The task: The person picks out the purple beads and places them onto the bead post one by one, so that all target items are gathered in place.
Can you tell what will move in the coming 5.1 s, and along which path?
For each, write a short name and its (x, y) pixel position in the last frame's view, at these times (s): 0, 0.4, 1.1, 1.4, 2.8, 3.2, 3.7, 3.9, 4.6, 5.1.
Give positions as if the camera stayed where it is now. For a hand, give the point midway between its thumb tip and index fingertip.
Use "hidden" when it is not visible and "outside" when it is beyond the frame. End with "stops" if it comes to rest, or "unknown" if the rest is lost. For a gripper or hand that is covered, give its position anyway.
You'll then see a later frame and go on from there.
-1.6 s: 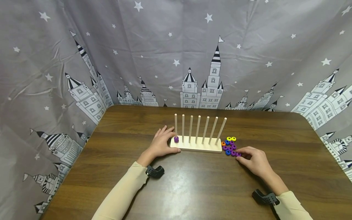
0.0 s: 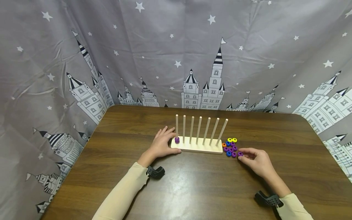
purple bead: (240, 154) (240, 155) (243, 138) (242, 123) (193, 103) (185, 106) (179, 108) (178, 110) (177, 113) (177, 114)
right hand: (232, 154) (232, 154) (235, 138) (233, 123) (186, 104) (178, 107) (172, 110) (171, 111) (170, 114) (170, 115)

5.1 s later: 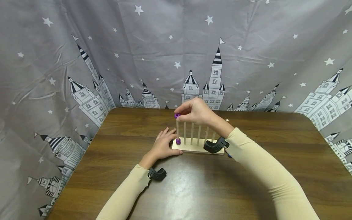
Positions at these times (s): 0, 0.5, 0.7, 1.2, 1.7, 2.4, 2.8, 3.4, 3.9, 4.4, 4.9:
purple bead: (177, 116) (177, 118) (178, 138) stops
right hand: (170, 117) (170, 117) (170, 117) (170, 117) (177, 111) (218, 115) (227, 127) (230, 142) (231, 147) (231, 149) (229, 151)

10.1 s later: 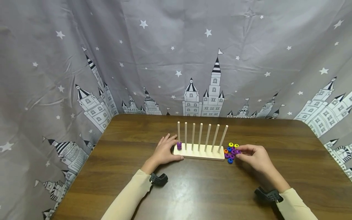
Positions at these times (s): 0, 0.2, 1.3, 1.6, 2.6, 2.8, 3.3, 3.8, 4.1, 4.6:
purple bead: (238, 152) (237, 147) (230, 118) (224, 114) (189, 115) (185, 117) (179, 119) (178, 121) stops
right hand: (229, 152) (229, 147) (222, 119) (215, 116) (182, 116) (177, 118) (172, 120) (171, 122) stops

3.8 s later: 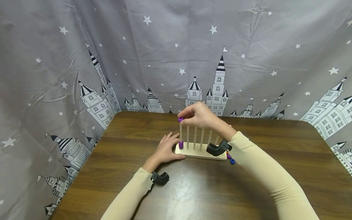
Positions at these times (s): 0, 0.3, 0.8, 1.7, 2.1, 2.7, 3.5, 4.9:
purple bead: (180, 120) (180, 121) (181, 122) (181, 141) stops
right hand: (173, 121) (173, 122) (174, 122) (178, 115) (206, 112) (229, 132) (230, 150) (227, 157)

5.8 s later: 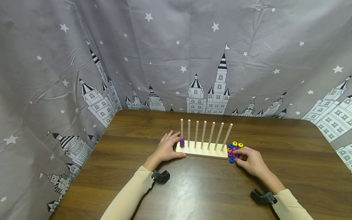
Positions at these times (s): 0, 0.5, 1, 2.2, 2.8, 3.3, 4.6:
purple bead: (236, 156) (236, 156) (236, 155) (239, 151) (242, 130) (238, 115) (204, 109)
right hand: (227, 156) (226, 156) (226, 156) (230, 152) (234, 131) (230, 116) (197, 111)

